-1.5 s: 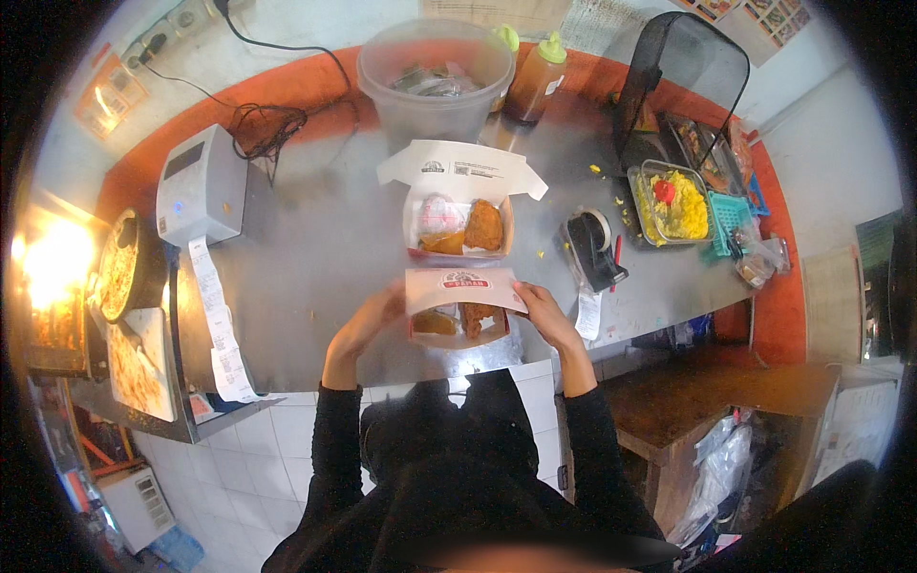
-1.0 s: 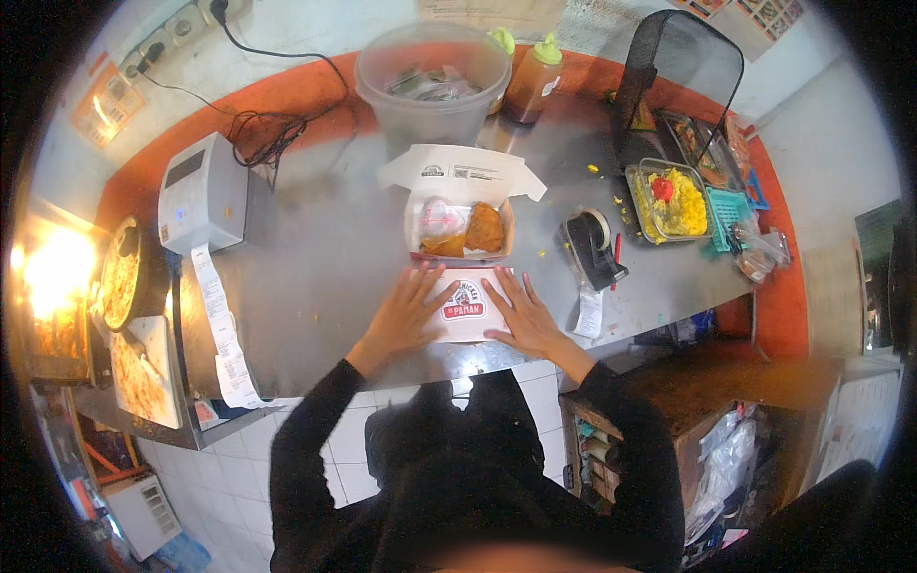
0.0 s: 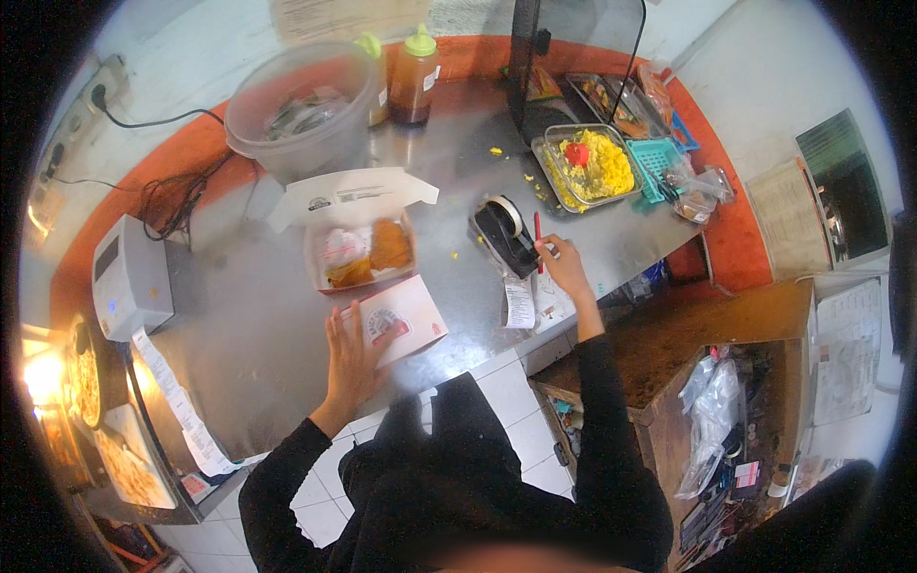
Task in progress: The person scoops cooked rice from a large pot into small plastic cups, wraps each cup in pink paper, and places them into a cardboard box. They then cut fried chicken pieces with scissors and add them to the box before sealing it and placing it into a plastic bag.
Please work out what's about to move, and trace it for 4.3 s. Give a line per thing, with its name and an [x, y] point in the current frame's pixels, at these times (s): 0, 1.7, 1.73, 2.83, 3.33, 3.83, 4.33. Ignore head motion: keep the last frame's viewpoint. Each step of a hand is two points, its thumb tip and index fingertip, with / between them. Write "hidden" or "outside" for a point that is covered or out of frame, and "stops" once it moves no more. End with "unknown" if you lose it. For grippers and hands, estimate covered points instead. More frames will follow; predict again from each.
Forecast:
white and red fried chicken box: [362, 248] [372, 235] [378, 238] [377, 322] [380, 331] [383, 330] [381, 321]
left hand: [389, 366]/[397, 323] [316, 256]/[314, 249] [316, 255]/[315, 248] [344, 342]/[314, 313] [313, 327]/[324, 319] [358, 357]/[369, 311] [385, 368]/[381, 305]
right hand: [539, 248]/[540, 245] [434, 242]/[437, 244] [441, 243]/[443, 245] [426, 307]/[431, 292] [430, 292]/[436, 286] [426, 339]/[401, 297] [417, 355]/[395, 314]

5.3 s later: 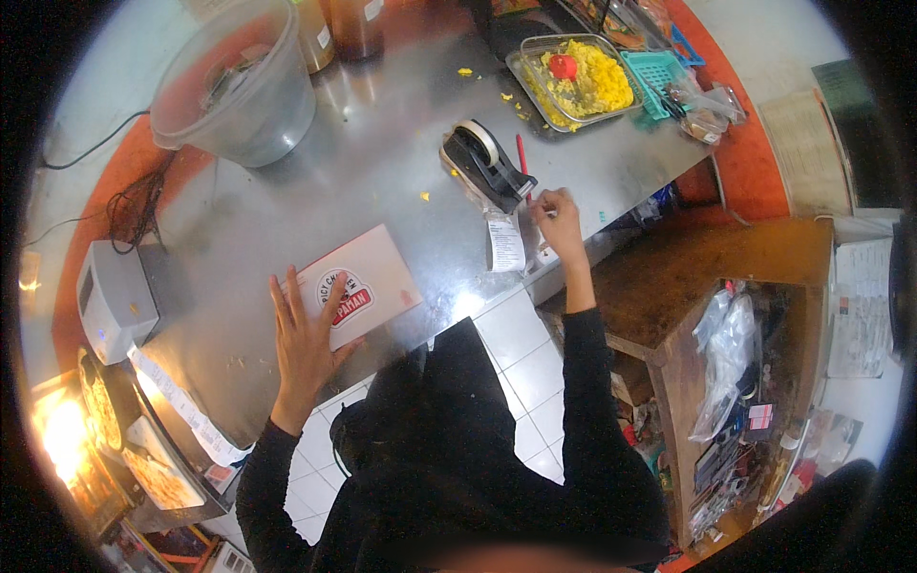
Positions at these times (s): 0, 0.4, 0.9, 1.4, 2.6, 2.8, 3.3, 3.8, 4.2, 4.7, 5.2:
white and red fried chicken box: [351, 288] [351, 286] [350, 288] [352, 288] [350, 284] [352, 291] [362, 289] [349, 278] [410, 339] [615, 408] [664, 361]
short white paper receipt: [504, 242] [504, 242] [504, 242] [504, 242] [342, 288] [343, 293] [361, 291] [351, 278] [400, 341] [619, 414] [666, 360]
left hand: [357, 338]/[341, 278] [352, 333]/[340, 278] [354, 333]/[339, 279] [353, 336]/[338, 277] [330, 293]/[285, 258] [332, 306]/[305, 276] [357, 321]/[327, 281] [293, 302]/[288, 271] [358, 349]/[375, 335] [613, 400]/[611, 377] [676, 344]/[667, 334]
right hand: [535, 201]/[535, 203] [372, 339]/[361, 330] [364, 329]/[366, 307] [372, 340]/[351, 331] [526, 170]/[530, 160] [525, 176]/[520, 183] [477, 236]/[470, 236] [380, 260]/[388, 257] [451, 352]/[464, 302] [654, 442]/[649, 422] [693, 387]/[684, 377]

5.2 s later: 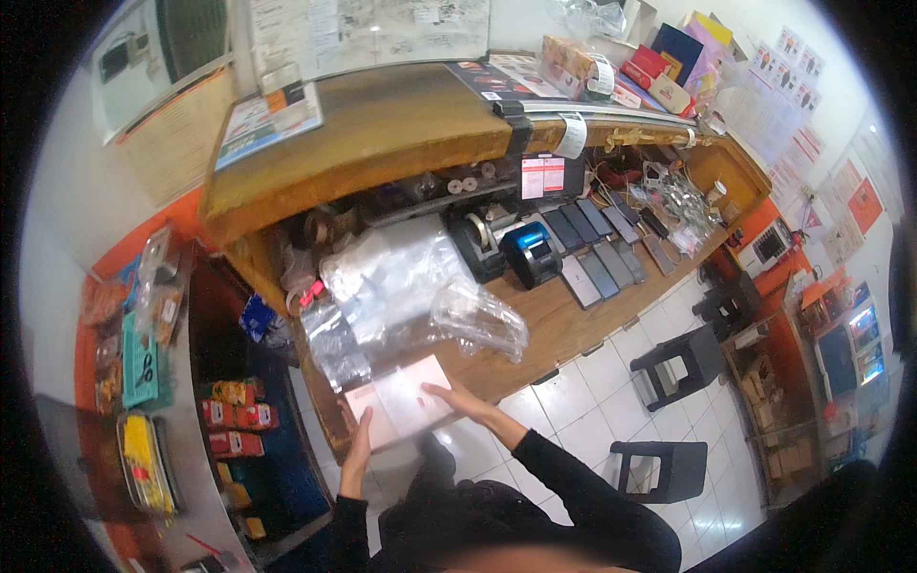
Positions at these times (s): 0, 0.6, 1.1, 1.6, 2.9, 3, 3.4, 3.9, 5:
white and red fried chicken box: hidden [392, 411] [503, 341] [559, 313] stops
white and red fried chicken box: [400, 401] [345, 330] [347, 316] stops
short white paper receipt: [397, 401] [343, 331] [344, 315] stops
clear plastic bag: [480, 318] [480, 318] [480, 318] [480, 318] [480, 318] [480, 318] [480, 318] [480, 318] [471, 379]
left hand: [361, 410]/[361, 401] [318, 334]/[319, 335] [339, 364]/[323, 354] [435, 355]/[422, 350] [429, 436]/[409, 437] [419, 450]/[408, 435] [431, 432]/[414, 429] [439, 381]/[391, 392] [473, 409]/[453, 371]
right hand: [424, 387]/[425, 375] [394, 442]/[359, 392] [500, 379]/[484, 303] [545, 243]/[552, 224] [538, 214]/[529, 195] [537, 214]/[527, 195] [532, 215]/[523, 195] [538, 214]/[537, 196] [502, 382]/[482, 354]

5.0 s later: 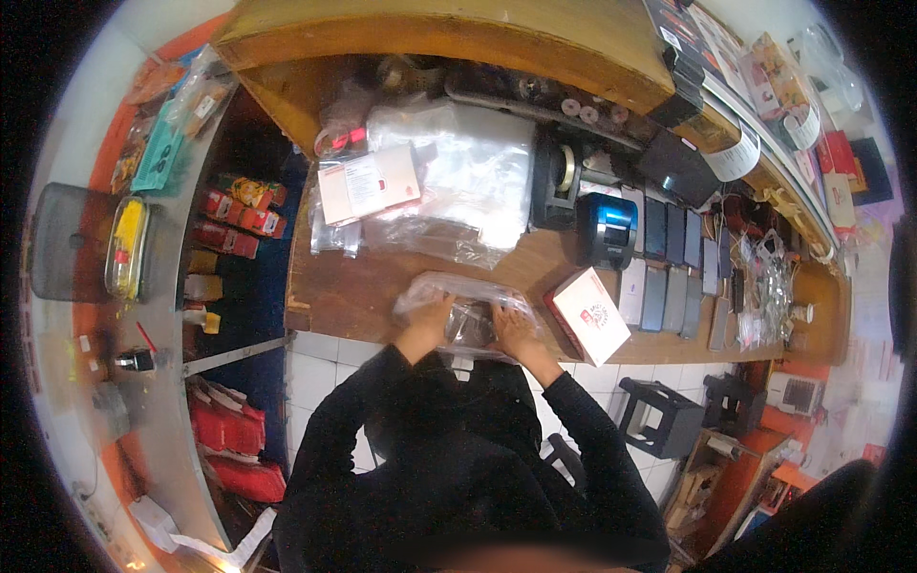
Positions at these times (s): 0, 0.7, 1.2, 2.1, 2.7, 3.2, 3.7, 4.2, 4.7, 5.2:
white and red fried chicken box: [589, 317] [583, 312] [486, 325] [467, 334] [452, 337] [435, 336] [461, 328] [470, 338] [521, 298] [530, 301]
clear plastic bag: [466, 312] [484, 320] [434, 318] [446, 311] [428, 322] [448, 329] [450, 314] [473, 321] [514, 312] [518, 315]
left hand: [445, 344]/[452, 294] [444, 298]/[436, 274] [429, 293]/[432, 279] [425, 333]/[417, 318] [465, 371]/[482, 317] [449, 378]/[478, 336] [458, 353]/[484, 304] [469, 360]/[496, 321] [511, 335]/[529, 299] [483, 305]/[445, 254]
right hand: [491, 336]/[492, 297] [579, 336]/[614, 280] [478, 356]/[476, 294] [464, 365]/[463, 304] [502, 344]/[514, 328] [514, 325]/[506, 327] [487, 309]/[484, 306] [516, 298]/[518, 295] [635, 304]/[643, 297] [633, 302]/[635, 295]

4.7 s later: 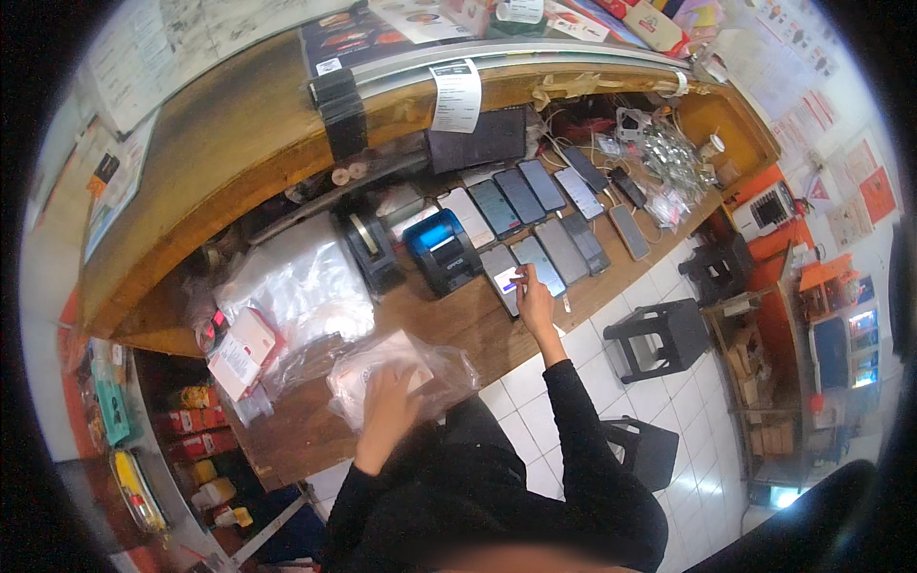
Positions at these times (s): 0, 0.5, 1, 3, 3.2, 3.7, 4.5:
white and red fried chicken box: [383, 372] [378, 374] [365, 389] [321, 433] [326, 434] [330, 433] [386, 398]
clear plastic bag: [404, 378] [399, 383] [387, 378] [383, 407] [393, 412] [368, 405] [398, 392]
left hand: [416, 398]/[406, 361] [365, 395]/[306, 378] [335, 400]/[327, 395] [316, 409]/[327, 400] [319, 404]/[337, 397] [350, 454]/[352, 445] [433, 416]/[429, 377]
right hand: [520, 286]/[521, 275] [522, 283]/[519, 276] [377, 401]/[360, 382] [384, 444]/[334, 404] [390, 445]/[335, 417] [389, 412]/[386, 374] [432, 372]/[432, 367]

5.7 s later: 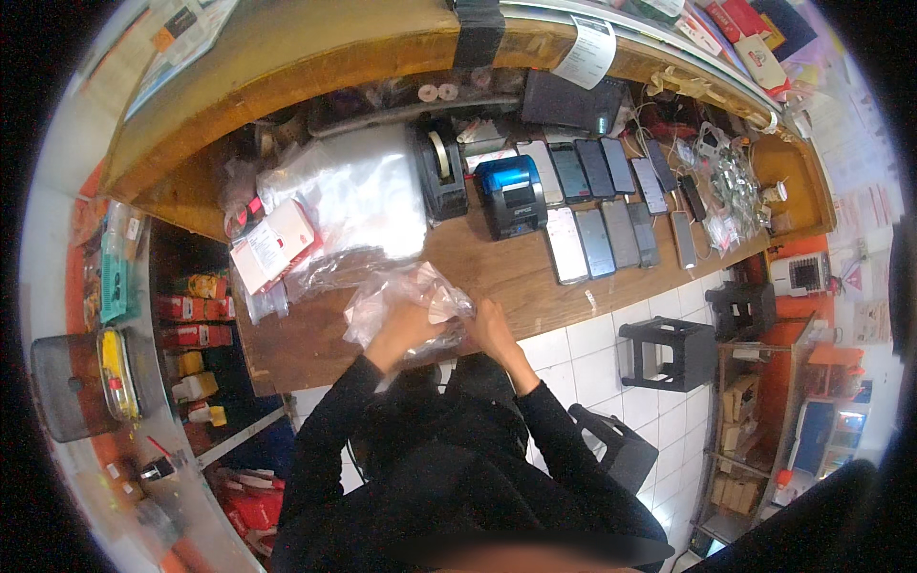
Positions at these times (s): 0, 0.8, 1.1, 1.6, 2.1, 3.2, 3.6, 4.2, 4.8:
white and red fried chicken box: [274, 245] [274, 245] [275, 242] [278, 239] [519, 290] [504, 284] [504, 284] [534, 304] [320, 352]
short white paper receipt: [265, 249] [265, 249] [269, 245] [270, 251] [512, 279] [507, 292] [507, 292] [548, 293] hidden
clear plastic bag: [411, 308] [377, 334] [374, 339] [373, 341] [380, 349] [402, 317] [415, 312] [375, 322] [340, 343]
left hand: [450, 323]/[438, 284] [360, 369]/[343, 357] [357, 378]/[338, 375] [391, 370]/[349, 357] [346, 379]/[316, 366] [322, 310]/[339, 293] [325, 299]/[338, 274] [315, 322]/[325, 318] [295, 319]/[305, 295]
right hand: [467, 314]/[469, 296] [425, 296]/[440, 276] [301, 268]/[271, 237] [299, 265]/[230, 240] [502, 307]/[525, 245] [524, 296]/[515, 293] [525, 305]/[537, 262] [542, 308]/[569, 253] [385, 349]/[362, 276]

